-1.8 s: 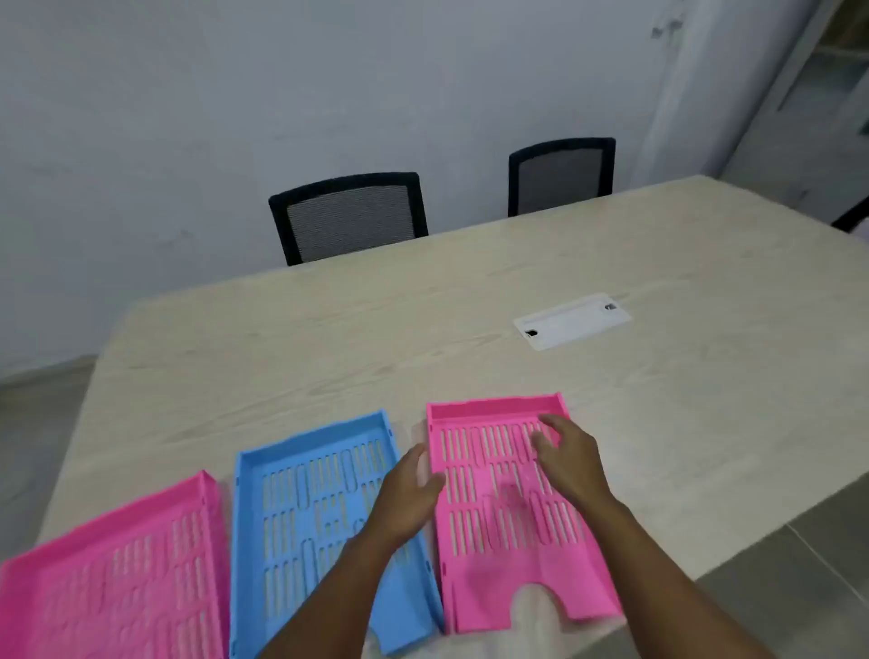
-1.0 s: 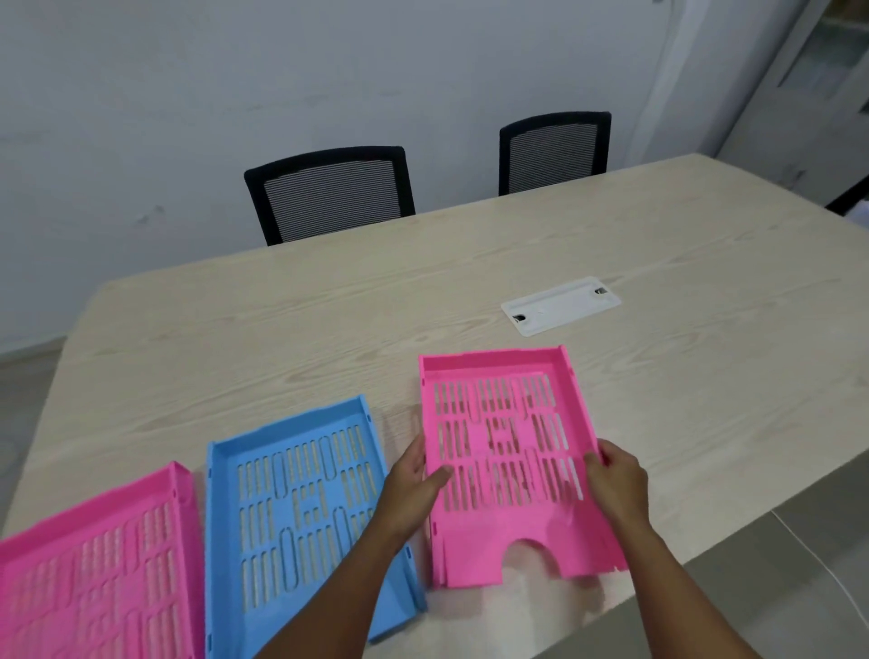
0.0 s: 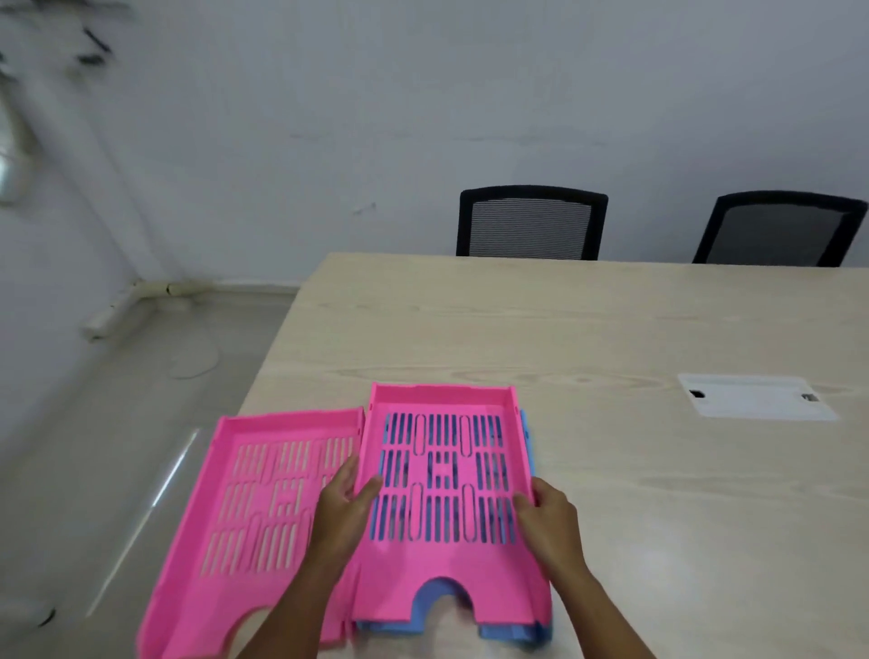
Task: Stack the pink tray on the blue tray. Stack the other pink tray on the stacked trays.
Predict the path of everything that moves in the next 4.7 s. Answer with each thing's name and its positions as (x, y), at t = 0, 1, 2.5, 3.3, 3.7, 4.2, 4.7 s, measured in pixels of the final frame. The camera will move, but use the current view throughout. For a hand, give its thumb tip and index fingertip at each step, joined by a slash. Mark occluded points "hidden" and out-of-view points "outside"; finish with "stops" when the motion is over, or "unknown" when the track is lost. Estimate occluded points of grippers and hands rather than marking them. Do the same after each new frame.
pink slotted paper tray: (443, 496) (463, 498) (477, 489) (465, 485) stops
left hand: (380, 481)/(356, 456) (403, 493)/(383, 467) (415, 487)/(398, 464) (369, 495)/(360, 464) (267, 518)/(255, 488) (194, 540)/(162, 525) (180, 538)/(186, 515)
right hand: (518, 497)/(510, 501) (552, 506)/(530, 498) (566, 499)/(547, 508) (508, 452)/(515, 426) (358, 476)/(366, 445) (308, 529)/(356, 487) (317, 509)/(356, 476)

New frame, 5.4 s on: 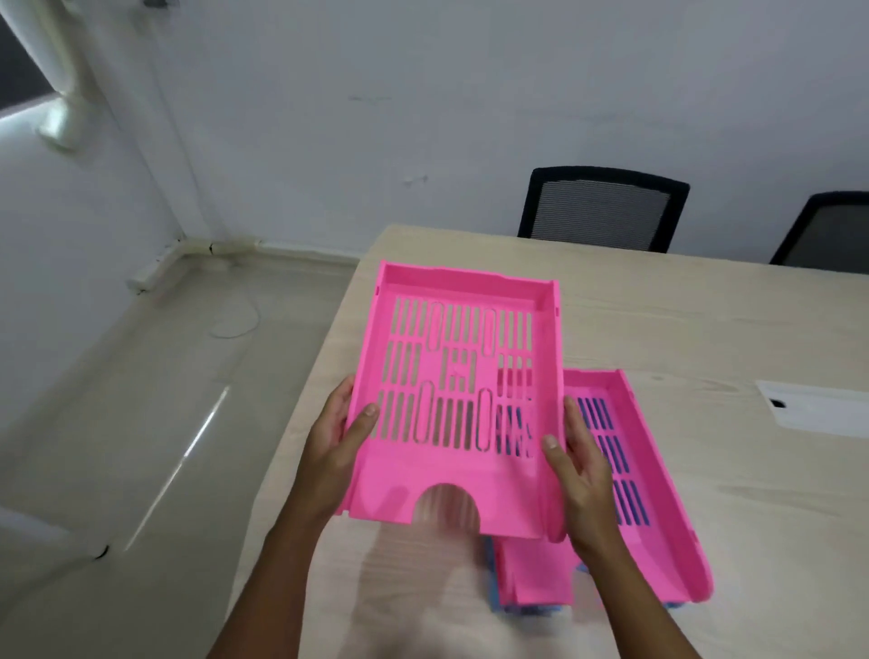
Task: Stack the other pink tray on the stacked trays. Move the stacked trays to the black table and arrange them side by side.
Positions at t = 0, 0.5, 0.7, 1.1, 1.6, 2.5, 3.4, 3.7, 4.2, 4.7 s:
pink slotted paper tray: (608, 482) (608, 482) (608, 482) (608, 482) (608, 482) (589, 558) hidden hidden hidden hidden
blue slotted paper tray: (532, 607) (532, 607) (532, 607) (532, 607) (532, 607) (597, 570) (549, 612) (463, 646) outside outside
pink slotted paper tray: (456, 391) (586, 436) (600, 459) (604, 463) (604, 466) (583, 466) (509, 505) (408, 547) outside outside
left hand: (377, 411)/(366, 374) (537, 456)/(518, 424) (555, 472)/(543, 444) (553, 477)/(519, 451) (541, 484)/(511, 454) (520, 455)/(515, 463) (447, 540)/(445, 531) (332, 604)/(343, 589) outside outside
right hand: (538, 437)/(566, 398) (698, 449)/(680, 417) (709, 459)/(686, 431) (691, 470)/(689, 437) (699, 463)/(695, 435) (667, 458)/(633, 469) (577, 472)/(554, 485) (476, 489)/(458, 508) (196, 567)/(186, 595) outside

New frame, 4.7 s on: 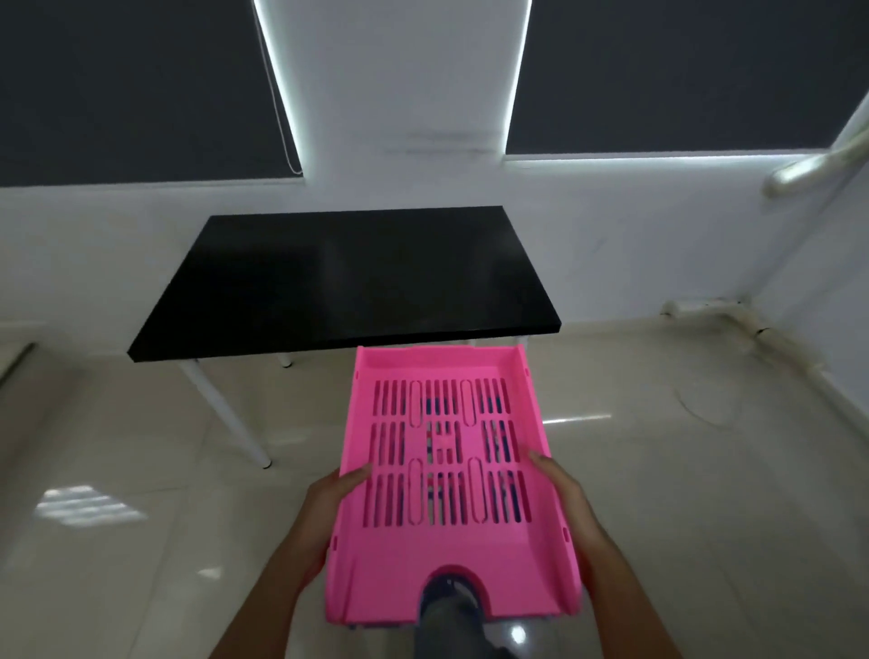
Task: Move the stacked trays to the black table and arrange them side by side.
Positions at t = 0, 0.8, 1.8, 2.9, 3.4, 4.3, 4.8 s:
pink slotted paper tray: hidden hidden (338, 299) (338, 299) (338, 299) (340, 250) (255, 265)
blue slotted paper tray: (451, 555) (360, 307) hidden (359, 259) stops
pink slotted paper tray: (445, 472) (358, 263) (374, 214) (468, 260) stops
left hand: (372, 475)/(384, 479) (311, 235)/(319, 253) (332, 185)/(333, 181) (439, 231)/(439, 232) (404, 201)/(395, 197) (286, 208)/(295, 210) (195, 232)/(206, 234)
right hand: (530, 456)/(505, 462) (397, 235)/(385, 254) (412, 188)/(407, 180) (508, 236)/(498, 227) (469, 208)/(473, 204) (371, 216)/(367, 210) (280, 234)/(291, 231)

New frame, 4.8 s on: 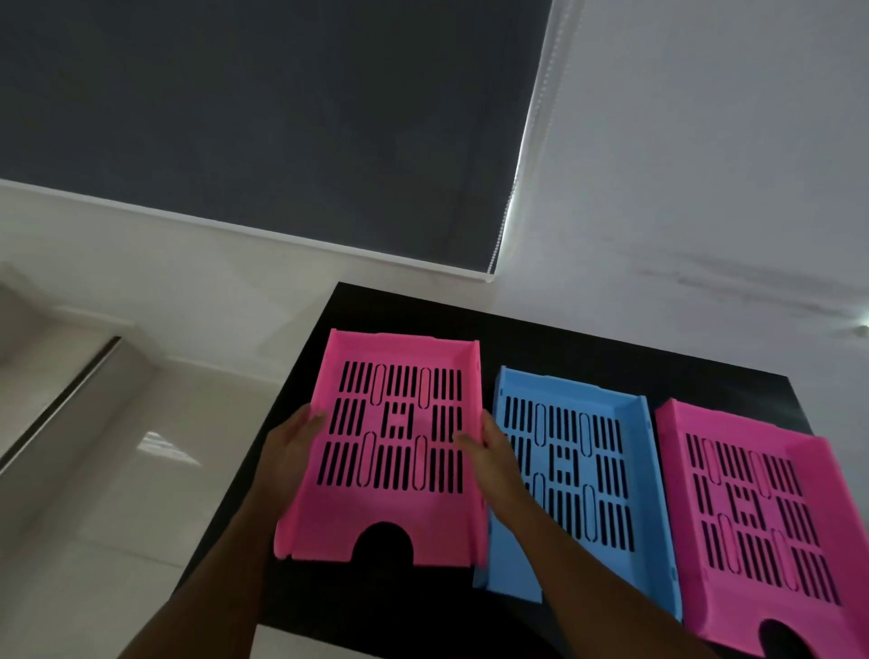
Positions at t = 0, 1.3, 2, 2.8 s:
pink slotted paper tray: (394, 440) (403, 446) (425, 448) (441, 404)
blue slotted paper tray: (570, 482) (571, 486) (576, 486) (579, 439)
pink slotted paper tray: (751, 523) (751, 523) (735, 522) (727, 477)
left hand: (320, 414)/(338, 420) (512, 470)/(476, 422) (503, 474)/(486, 436) (514, 426)/(498, 394)
right hand: (455, 435)/(467, 410) (667, 495)/(702, 492) (668, 516)/(661, 531) (665, 464)/(657, 468)

